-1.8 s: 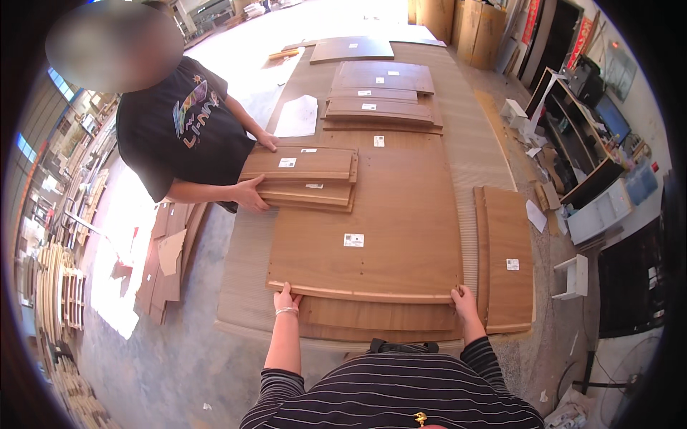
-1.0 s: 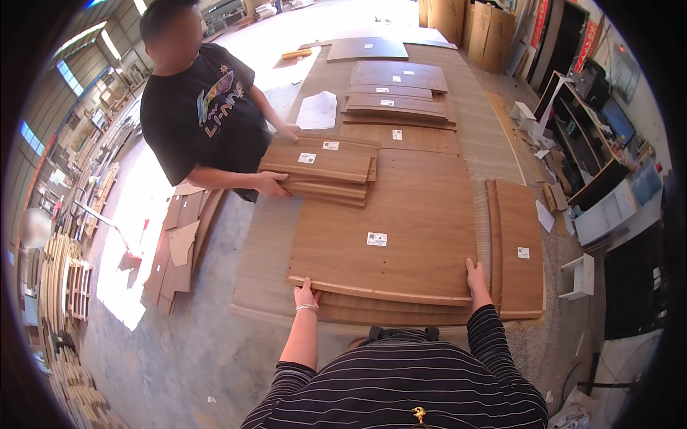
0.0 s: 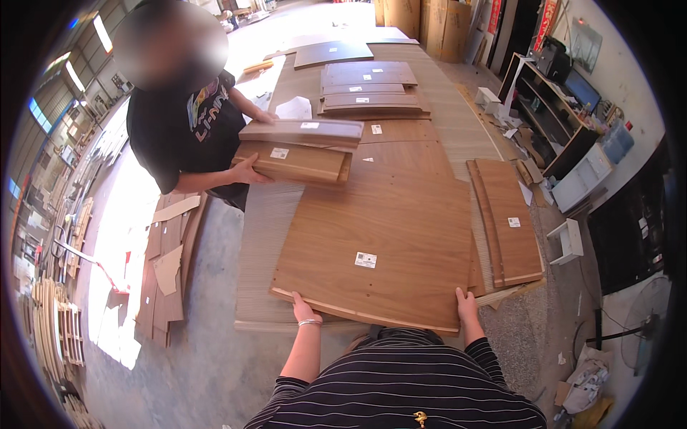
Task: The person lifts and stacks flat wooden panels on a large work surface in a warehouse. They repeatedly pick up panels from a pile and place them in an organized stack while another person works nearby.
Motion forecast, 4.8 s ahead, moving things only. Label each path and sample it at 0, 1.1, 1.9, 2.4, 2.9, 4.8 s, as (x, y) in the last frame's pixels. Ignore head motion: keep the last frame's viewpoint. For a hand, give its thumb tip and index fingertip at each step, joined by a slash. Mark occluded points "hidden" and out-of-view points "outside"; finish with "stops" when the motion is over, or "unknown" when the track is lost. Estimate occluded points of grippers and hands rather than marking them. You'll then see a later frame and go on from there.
large wooden panel with light edge strip: (378, 238) (436, 236) (522, 274) (521, 248) (513, 239) (514, 232)
flat narrow wooden plank: hidden hidden (399, 208) (399, 208) (399, 208) (405, 296)
left hand: (294, 291)/(298, 291) (352, 270)/(360, 266) (475, 239)/(467, 237) (479, 275)/(482, 253) (449, 253)/(451, 232) (352, 311)/(328, 303)
right hand: (458, 289)/(460, 295) (499, 321)/(487, 324) (526, 350)/(515, 354) (508, 313)/(506, 319) (527, 298)/(522, 299) (527, 294)/(522, 295)

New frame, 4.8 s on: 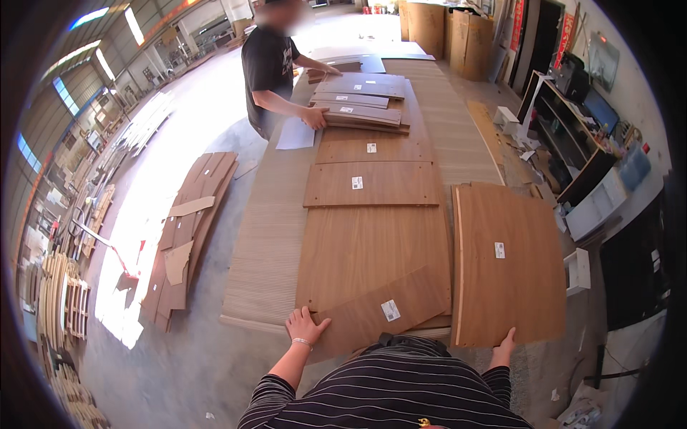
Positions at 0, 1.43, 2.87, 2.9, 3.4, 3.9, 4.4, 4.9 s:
flat narrow wooden plank: (378, 314) (253, 278) stops
left hand: (328, 322)/(307, 311) (230, 298)/(234, 314) (362, 296)/(355, 280) (362, 295)/(356, 280) (362, 294)/(355, 278) (442, 312)/(439, 298) (445, 326)/(432, 323) (448, 313)/(434, 325)
right hand: (516, 327)/(511, 327) (511, 328)/(503, 330) (501, 330)/(497, 329) (501, 330)/(498, 329) (507, 329)/(498, 326) (538, 330)/(531, 330) (564, 316)/(565, 322) (561, 312)/(556, 322)

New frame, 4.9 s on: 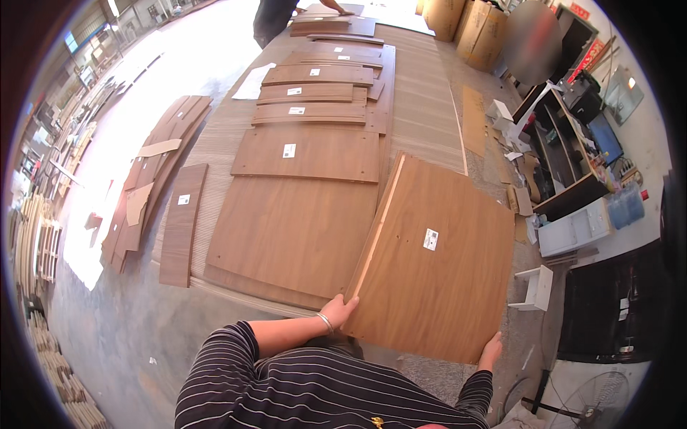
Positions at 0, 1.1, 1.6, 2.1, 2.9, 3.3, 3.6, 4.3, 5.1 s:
large wooden panel with light edge strip: (440, 257) (283, 273) (287, 263) (286, 262) (294, 248) (304, 217) (301, 212) (303, 207) (306, 207)
left hand: (357, 300)/(344, 309) (204, 310)/(207, 318) (206, 298)/(209, 301) (204, 301)/(208, 303) (212, 295)/(219, 307) (220, 262)/(227, 272) (222, 259)/(232, 268) (219, 245)/(217, 245) (219, 248)/(215, 252)
right hand: (500, 332)/(493, 340) (373, 347)/(375, 351) (376, 330)/(377, 335) (373, 330)/(374, 333) (366, 344)/(363, 342) (375, 308)/(375, 310) (378, 296)/(377, 295) (380, 287)/(387, 283) (370, 284)/(386, 287)

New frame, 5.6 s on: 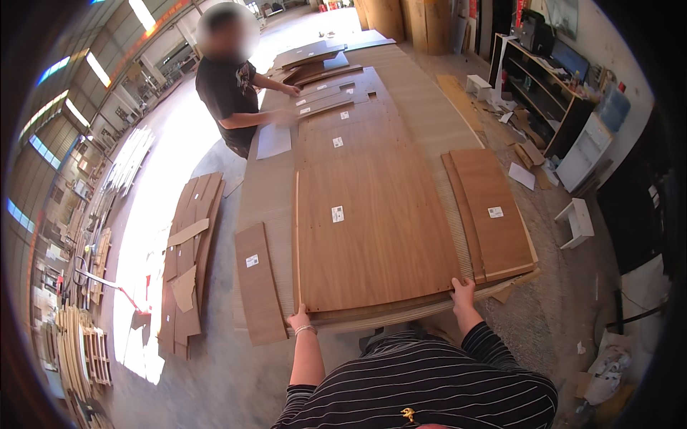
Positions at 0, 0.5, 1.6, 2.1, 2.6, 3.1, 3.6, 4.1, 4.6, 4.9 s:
narrow wooden plank with light edge strip: (325, 105) (325, 105) (325, 105) (325, 105) (325, 105) (325, 105) (269, 183) (272, 180) (279, 247) (334, 346)
left hand: (301, 303)/(298, 310) (313, 303)/(319, 306) (317, 304)/(325, 307) (338, 299)/(345, 300) (338, 298)/(345, 298) (339, 302)/(347, 303) (335, 332)/(343, 329) (325, 363)/(333, 360) (297, 328)/(303, 319) (324, 351)/(330, 342)
right hand: (452, 279)/(458, 277) (429, 289)/(425, 290) (433, 290)/(426, 293) (443, 284)/(441, 286) (432, 284)/(430, 286) (368, 197)/(360, 205) (276, 208)/(291, 196) (269, 218)/(279, 196) (313, 265)/(307, 257) (415, 354)/(388, 341)

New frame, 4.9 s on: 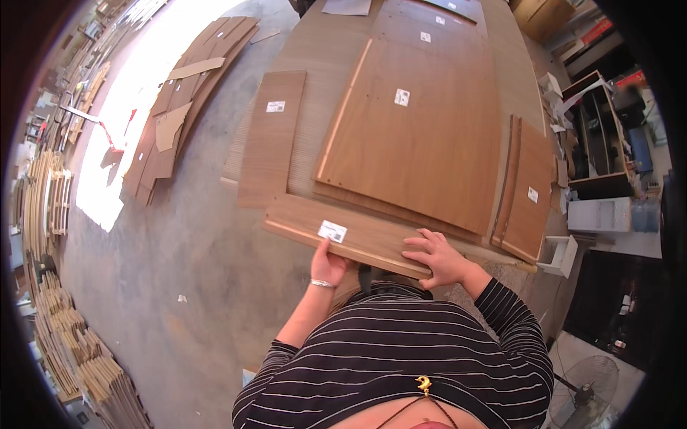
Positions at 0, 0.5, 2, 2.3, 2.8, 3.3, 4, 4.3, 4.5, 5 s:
narrow wooden plank with light edge strip: (349, 235) (392, 224) (304, 159) (251, 139) (289, 134) stops
left hand: (326, 236)/(334, 228) (382, 232)/(385, 226) (284, 157)/(289, 157) (241, 119)/(244, 125) (267, 125)/(264, 125) (324, 159)/(310, 158) (320, 159)/(307, 167) (320, 158)/(313, 169) (315, 159)/(312, 165) (323, 160)/(317, 167)
right hand: (425, 280)/(408, 254) (452, 268)/(463, 251) (410, 233)/(406, 236) (427, 252)/(423, 253) (446, 262)/(444, 262) (477, 209)/(482, 213) (477, 212)/(473, 216) (479, 211)/(475, 214) (477, 211)/(481, 216) (479, 217)/(477, 221)

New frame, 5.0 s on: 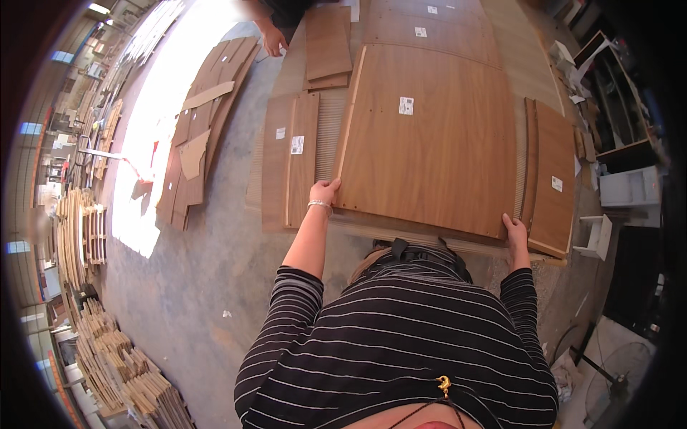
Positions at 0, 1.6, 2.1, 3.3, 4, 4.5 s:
left hand: (339, 180)/(335, 187) (361, 218)/(357, 218) (343, 231)/(343, 235) (349, 216)/(349, 211) (344, 176)/(333, 179) (345, 177)/(334, 181)
right hand: (504, 215)/(503, 219) (510, 235)/(511, 236) (503, 249)/(500, 249) (509, 238)/(525, 244) (505, 209)/(510, 214) (506, 207)/(509, 213)

